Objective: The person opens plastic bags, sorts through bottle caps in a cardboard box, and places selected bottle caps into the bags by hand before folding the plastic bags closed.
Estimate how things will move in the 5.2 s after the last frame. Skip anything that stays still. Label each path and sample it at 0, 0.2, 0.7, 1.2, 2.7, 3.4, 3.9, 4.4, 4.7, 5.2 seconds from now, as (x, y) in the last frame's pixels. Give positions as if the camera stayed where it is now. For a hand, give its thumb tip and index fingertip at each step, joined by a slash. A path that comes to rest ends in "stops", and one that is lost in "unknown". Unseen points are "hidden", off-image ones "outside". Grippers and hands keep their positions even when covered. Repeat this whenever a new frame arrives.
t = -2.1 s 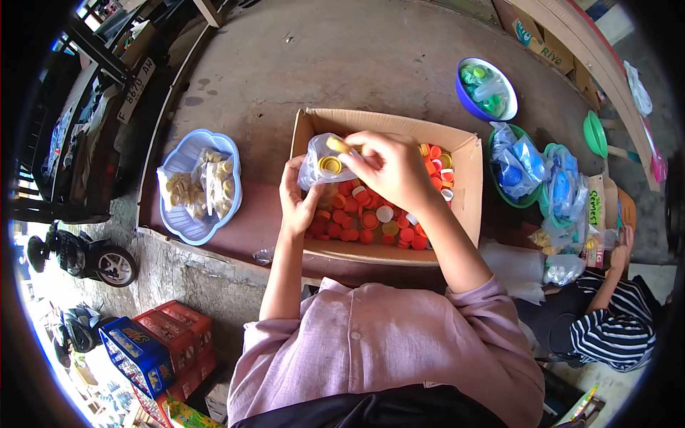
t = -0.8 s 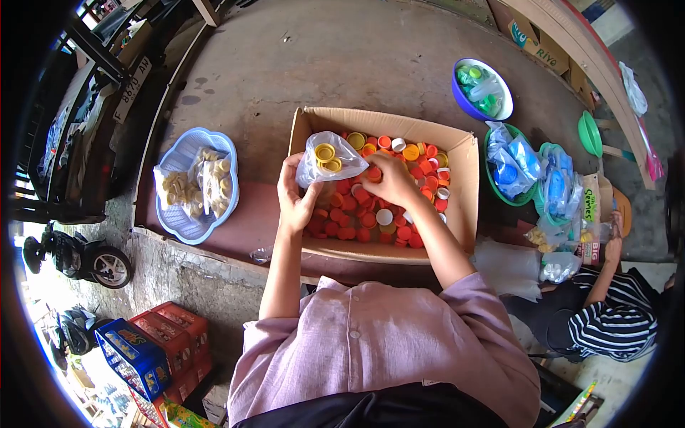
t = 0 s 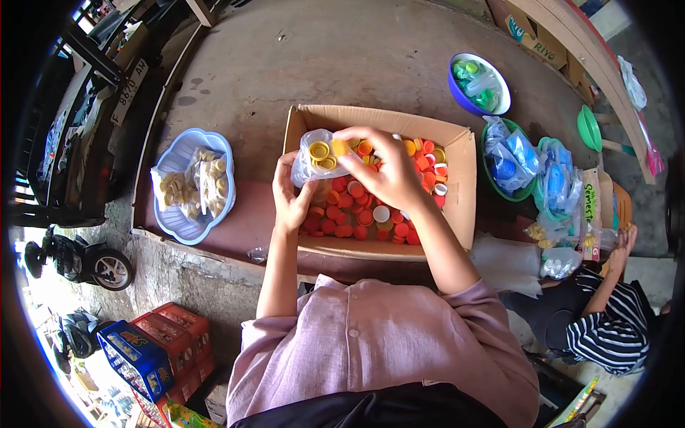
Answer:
clear plastic bag: (319, 159) (318, 160) hidden hidden (300, 166) (303, 166) (303, 170) (299, 165) stops
yellow bottle cap: hidden hidden hidden hidden hidden (352, 190) (295, 172) hidden hidden hidden
right hand: (344, 155)/(343, 135) (348, 162)/(346, 145) (339, 225)/(337, 217) (346, 218)/(346, 215) (352, 199)/(357, 196) (355, 197)/(356, 182) (311, 175)/(304, 162) (333, 152)/(338, 153) (332, 216)/(332, 213) (363, 223)/(365, 221)

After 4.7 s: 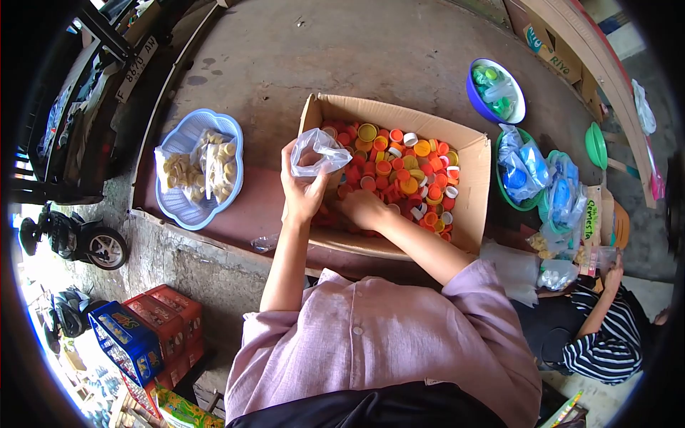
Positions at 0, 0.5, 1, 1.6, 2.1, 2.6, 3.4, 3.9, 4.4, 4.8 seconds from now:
clear plastic bag: (318, 156) (316, 156) (316, 157) (315, 157) (319, 156) (322, 156) (324, 156) (333, 163) (333, 162) (327, 161)
yellow bottle cap: hidden hidden hidden hidden hidden hidden (443, 147) (407, 144) hidden hidden
left hand: (329, 162)/(305, 135) (327, 163)/(306, 135) (325, 161)/(302, 136) (322, 162)/(300, 138) (326, 163)/(305, 137) (331, 164)/(309, 136) (332, 164)/(312, 138) (343, 172)/(325, 141) (343, 171)/(321, 140) (336, 168)/(314, 139)
right hand: (342, 210)/(342, 207) (375, 219)/(376, 218) (400, 180)/(402, 166) (419, 184)/(425, 176) (400, 180)/(400, 170) (399, 176)/(400, 162) (450, 148)/(439, 141) (406, 157)/(411, 132) (390, 133)/(389, 121) (396, 153)/(391, 138)

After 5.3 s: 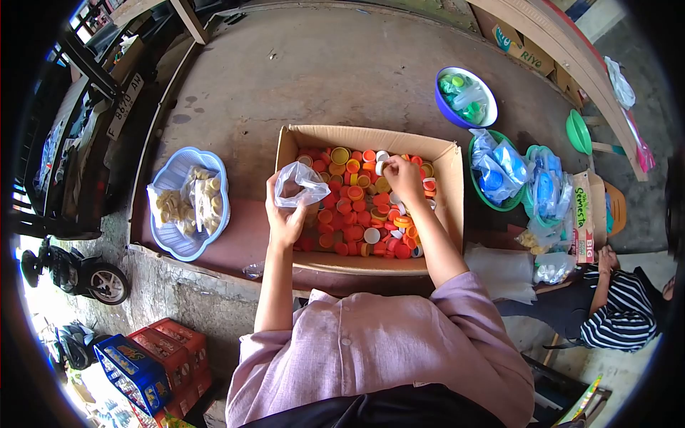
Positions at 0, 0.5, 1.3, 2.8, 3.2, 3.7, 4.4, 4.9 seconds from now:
clear plastic bag: (300, 188) (303, 187) (307, 189) (309, 188) (313, 183) stops
yellow bottle cap: hidden hidden hidden (334, 159) (312, 185) hidden hidden hidden
right hand: (387, 165)/(386, 161) (369, 152)/(364, 142) (373, 188)/(379, 185) (342, 159)/(343, 151) (335, 183)/(333, 163) (402, 223)/(400, 212) (421, 216)/(419, 214) (431, 216)/(420, 205)

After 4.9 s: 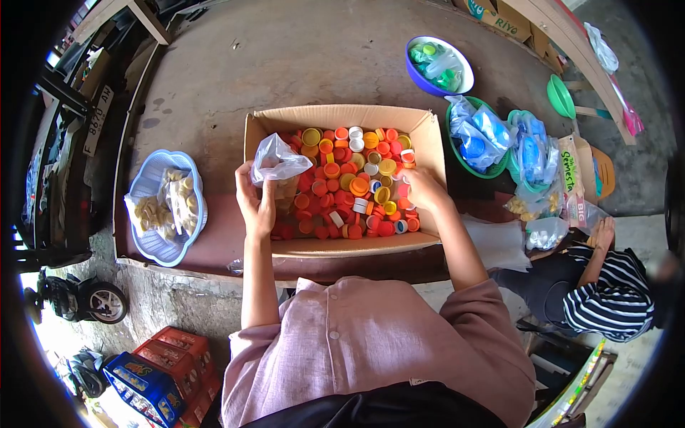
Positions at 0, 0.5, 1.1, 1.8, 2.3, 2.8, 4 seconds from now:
clear plastic bag: (279, 165) (279, 166) (262, 172) (273, 163) (340, 172) (326, 175) (356, 192)
yellow bottle cap: hidden hidden (268, 154) (279, 167) (355, 139) hidden hidden
left hand: (272, 171)/(259, 160) (271, 172)/(259, 161) (272, 174)/(260, 160) (275, 175)/(266, 161) (358, 208)/(341, 169) (345, 202)/(337, 182) (355, 212)/(345, 189)
right hand: (413, 190)/(400, 179) (393, 180)/(390, 172) (263, 159)/(246, 134) (284, 173)/(283, 161) (362, 144)/(353, 139) (394, 180)/(398, 171) (365, 191)/(354, 169)

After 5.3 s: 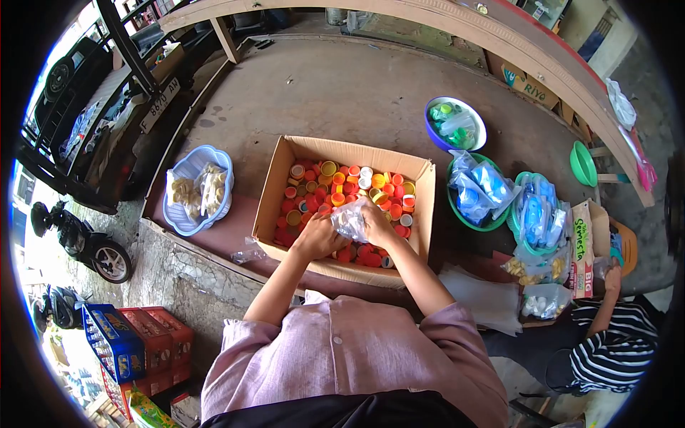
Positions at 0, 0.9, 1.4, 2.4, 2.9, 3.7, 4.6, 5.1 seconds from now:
clear plastic bag: (349, 220) (323, 192) (375, 202) (396, 215) (379, 236) (380, 246) (361, 263) (347, 270)
left hand: (347, 235)/(344, 223) (316, 192)/(335, 190) (369, 227)/(364, 203) (352, 221)/(349, 210) (339, 232)/(332, 229) (330, 259)/(322, 239) (310, 235)/(317, 228) (299, 243)/(301, 237)
right hand: (349, 218)/(347, 212) (375, 201)/(380, 193) (395, 187)/(399, 174) (438, 188)/(445, 171) (417, 237)/(415, 217) (451, 223)/(460, 224) (417, 258)/(425, 250) (435, 261)/(442, 241)

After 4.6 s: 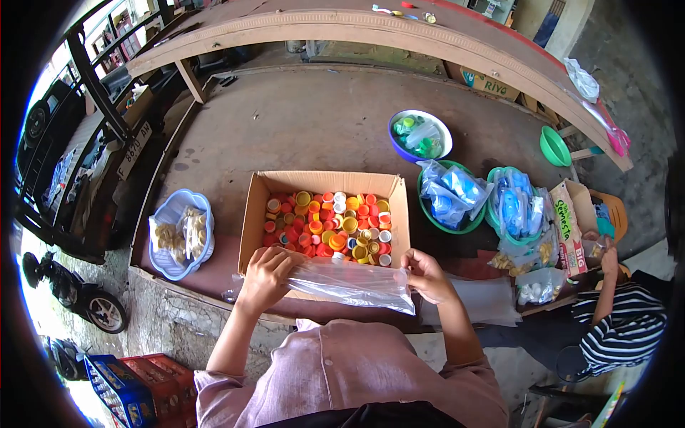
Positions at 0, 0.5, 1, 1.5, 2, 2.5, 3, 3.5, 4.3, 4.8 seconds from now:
clear plastic bag: (345, 285) (333, 294) (353, 275) (351, 201) (349, 200) (341, 296) (347, 277) (340, 271) (332, 221) (326, 220)
left hand: (292, 265)/(298, 258) (284, 275)/(284, 269) (296, 281)/(299, 263) (332, 234)/(336, 222) (317, 231)/(321, 239) (302, 280)/(301, 272) (316, 288)/(316, 288) (324, 288)/(315, 269) (311, 232)/(314, 222) (311, 222)/(316, 217)
right hand: (399, 272)/(405, 262) (416, 271)/(419, 252) (431, 241)/(439, 239) (360, 235)/(360, 230) (370, 243)/(370, 244) (360, 292)/(364, 288) (358, 293)/(359, 292) (354, 290)/(358, 291) (334, 222)/(331, 220) (332, 223)/(333, 221)

